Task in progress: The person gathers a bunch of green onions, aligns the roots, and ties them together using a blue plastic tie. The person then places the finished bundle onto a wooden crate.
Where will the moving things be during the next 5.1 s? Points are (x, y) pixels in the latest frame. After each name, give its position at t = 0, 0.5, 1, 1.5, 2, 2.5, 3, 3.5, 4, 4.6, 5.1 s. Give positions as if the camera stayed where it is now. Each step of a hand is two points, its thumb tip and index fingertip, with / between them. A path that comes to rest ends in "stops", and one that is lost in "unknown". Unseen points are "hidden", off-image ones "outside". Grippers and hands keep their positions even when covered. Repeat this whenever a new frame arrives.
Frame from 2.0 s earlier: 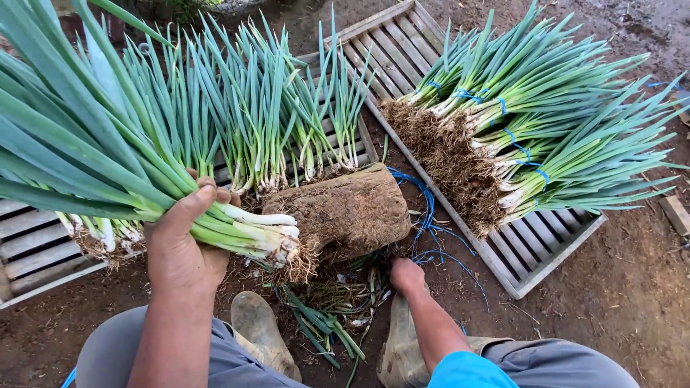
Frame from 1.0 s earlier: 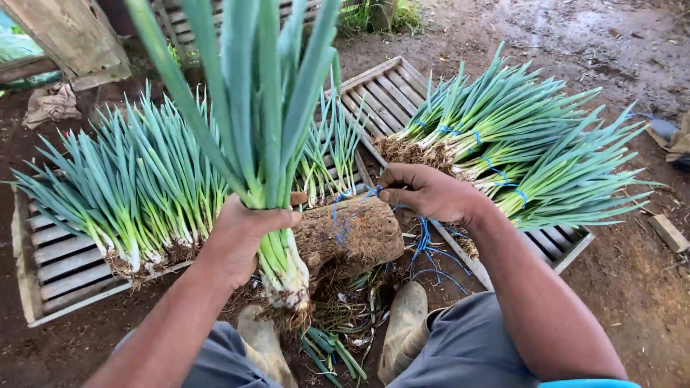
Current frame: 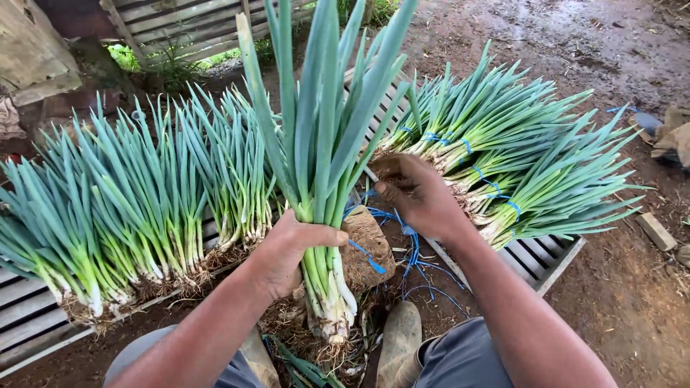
bunch of green onions: (318, 189) (261, 178) (248, 176) (246, 175) (228, 178) (262, 181) (269, 180) (307, 189) (354, 243) (364, 255) (370, 258)
blue plastic tie: (361, 246) (318, 219) (312, 219) (309, 218) (310, 211) (322, 208) (317, 221) (319, 238) (321, 252) (327, 254) (335, 259)
left hand: (357, 246)/(348, 210) (303, 223)/(305, 192) (279, 218)/(275, 195) (286, 217)/(281, 198) (270, 226)/(263, 200) (293, 239)/(283, 205) (292, 238)/(279, 209) (304, 241)/(296, 221) (304, 259)/(309, 235) (339, 295)/(319, 233) (346, 294)/(319, 218)
right hand: (376, 183)/(374, 167) (332, 230)/(322, 218) (335, 224)/(327, 210) (335, 224)/(332, 234) (352, 197)/(354, 205) (361, 191)/(362, 200) (345, 225)/(346, 228) (295, 236)/(303, 232) (312, 223)/(317, 221) (317, 222)/(325, 221) (328, 223)/(334, 226)

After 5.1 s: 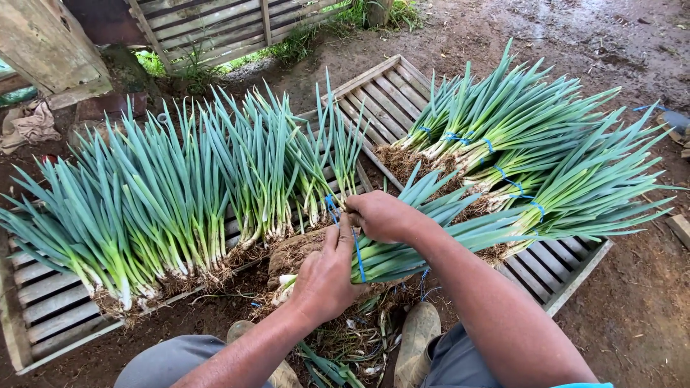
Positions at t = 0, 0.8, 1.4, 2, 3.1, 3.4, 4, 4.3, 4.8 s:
bunch of green onions: (394, 253) (340, 205) (279, 177) (289, 181) (306, 186) (296, 186) (310, 194) (309, 195) (321, 212)
blue plastic tie: (358, 254) (344, 224) (351, 200) (363, 192) (342, 223) (345, 216) (410, 289) (397, 314) (388, 323)
left hand: (370, 289)/(343, 213) (359, 260)/(333, 218) (316, 218)/(285, 190) (321, 228)/(304, 196) (331, 234)/(312, 193) (323, 231)/(302, 196) (338, 233)/(313, 199) (335, 234)/(313, 207) (350, 230)/(319, 231)
right hand: (351, 219)/(357, 222) (347, 196)/(351, 197) (425, 162)/(417, 178) (371, 197)/(375, 184) (357, 223)/(353, 226) (368, 213)/(374, 210) (341, 245)/(337, 242) (340, 245)/(329, 245) (325, 272)/(330, 266)

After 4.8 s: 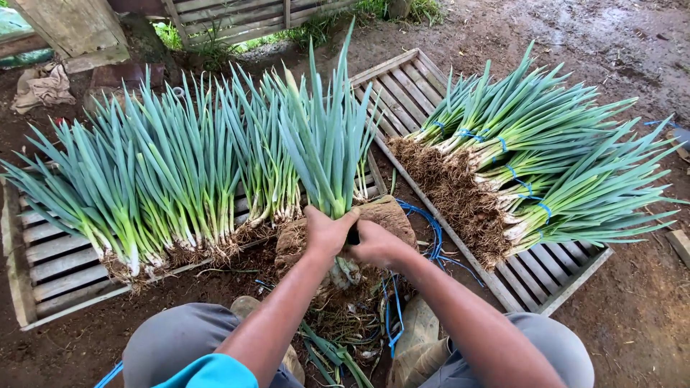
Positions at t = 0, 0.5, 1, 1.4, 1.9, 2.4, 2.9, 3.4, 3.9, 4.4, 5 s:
bunch of green onions: (334, 194) (345, 218) (349, 230) (349, 232) (344, 233) (346, 230) (352, 224) (344, 228) stops
blue plastic tie: (392, 307) (385, 307) (396, 306) (397, 304) (398, 307) hidden hidden hidden (343, 249) (346, 237) (346, 255)
left hand: (362, 214)/(330, 213) (345, 243)/(342, 241) (347, 271)/(342, 235) (337, 273)/(338, 242) (325, 260)/(330, 260) (333, 258)/(327, 260) (353, 252)/(345, 258) (350, 250)/(340, 261) (334, 242)/(335, 256) (344, 251)/(342, 262) (335, 244)/(340, 252)
right hand: (335, 252)/(339, 248) (342, 263)/(344, 264) (346, 263)/(350, 264) (346, 264)/(347, 265) (337, 271)/(352, 268) (346, 269)/(361, 261) (352, 265)/(355, 259) (351, 261)/(349, 261) (344, 256)/(349, 257) (334, 242)/(339, 241) (352, 239)/(349, 228)

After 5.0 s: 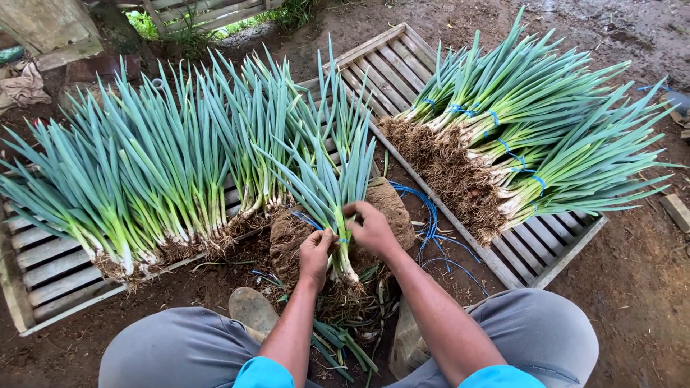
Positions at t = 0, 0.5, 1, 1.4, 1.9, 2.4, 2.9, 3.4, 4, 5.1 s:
left hand: (329, 229)/(335, 236) (325, 226)/(335, 232) (326, 238)/(328, 243) (349, 256)/(329, 243) (346, 262)/(338, 243) (347, 254)/(340, 236) (328, 237)/(332, 239) (327, 239)/(332, 240) (327, 243)/(331, 244) (331, 246)/(330, 247)
right hand: (346, 222)/(342, 211) (336, 236)/(335, 231) (348, 241)/(347, 243) (344, 234)/(346, 241) (343, 235)/(347, 240) (344, 232)/(348, 237) (348, 231)/(350, 237) (354, 227)/(355, 236) (358, 228)/(359, 234) (343, 228)/(342, 241)

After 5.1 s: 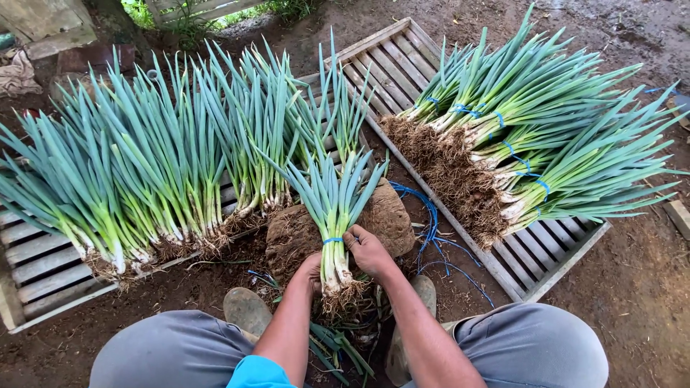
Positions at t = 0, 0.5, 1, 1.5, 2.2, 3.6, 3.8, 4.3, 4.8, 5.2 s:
blue plastic tie: (332, 240) (328, 246) (325, 244) (328, 249) (332, 251) (344, 250) (344, 247) (340, 246) stops
left hand: (330, 250)/(329, 251) (330, 257)/(329, 257) (328, 258)/(330, 243) (332, 255)/(333, 247) (325, 245)/(324, 246) (340, 253)/(344, 253) (340, 252)/(342, 251) (338, 248)/(341, 247) (341, 252)/(346, 251) (343, 253)/(347, 253)
right hand: (343, 234)/(342, 248) (336, 240)/(337, 247) (326, 251)/(333, 252) (327, 247)/(335, 251) (344, 249)/(348, 246) (353, 257)/(354, 255) (355, 253)/(357, 254) (338, 254)/(345, 255) (340, 247)/(347, 249) (338, 245)/(344, 246)

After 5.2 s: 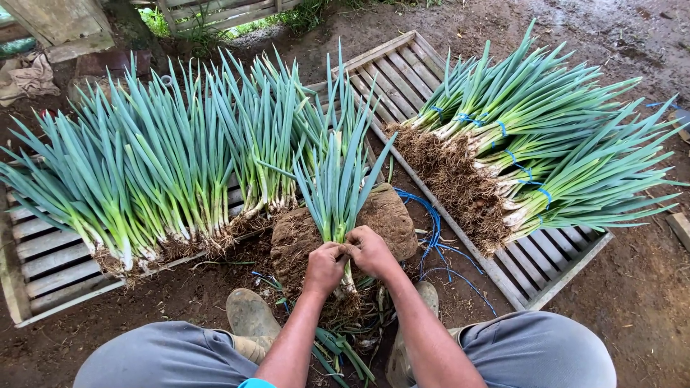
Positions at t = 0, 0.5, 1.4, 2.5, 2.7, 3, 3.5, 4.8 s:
blue plastic tie: (343, 251) (342, 252) (339, 253) (330, 250) (328, 251) (340, 257) hidden (332, 252)
left hand: (346, 255)/(351, 255) (344, 253)/(348, 248) (340, 253)/(344, 249) (343, 252)/(339, 250) (338, 251)/(332, 249) (337, 259)/(336, 258) (344, 251)/(340, 261) (336, 251)/(329, 253)
right hand: (342, 246)/(348, 248) (349, 252)/(350, 240) (350, 245)/(351, 249) (347, 246)/(346, 251) (346, 257)/(348, 256) (344, 262)/(347, 258) (342, 250)/(329, 245) (334, 254)/(334, 241)

